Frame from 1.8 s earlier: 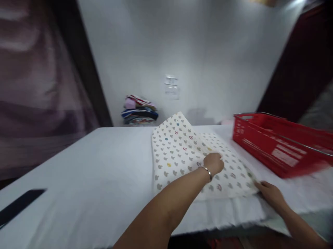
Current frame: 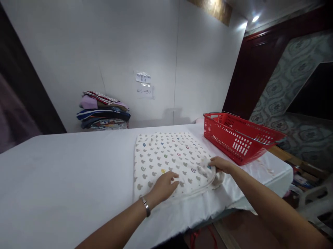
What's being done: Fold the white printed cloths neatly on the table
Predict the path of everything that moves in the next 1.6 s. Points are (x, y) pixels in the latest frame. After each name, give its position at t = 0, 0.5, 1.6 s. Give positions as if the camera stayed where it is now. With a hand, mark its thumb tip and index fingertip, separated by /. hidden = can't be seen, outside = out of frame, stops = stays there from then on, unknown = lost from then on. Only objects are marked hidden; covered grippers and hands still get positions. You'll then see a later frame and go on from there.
left hand: (178, 182)/(179, 177) (148, 205)/(156, 203) (137, 216)/(141, 200)
right hand: (209, 163)/(210, 162) (217, 170)/(219, 169) (220, 169)/(220, 168)

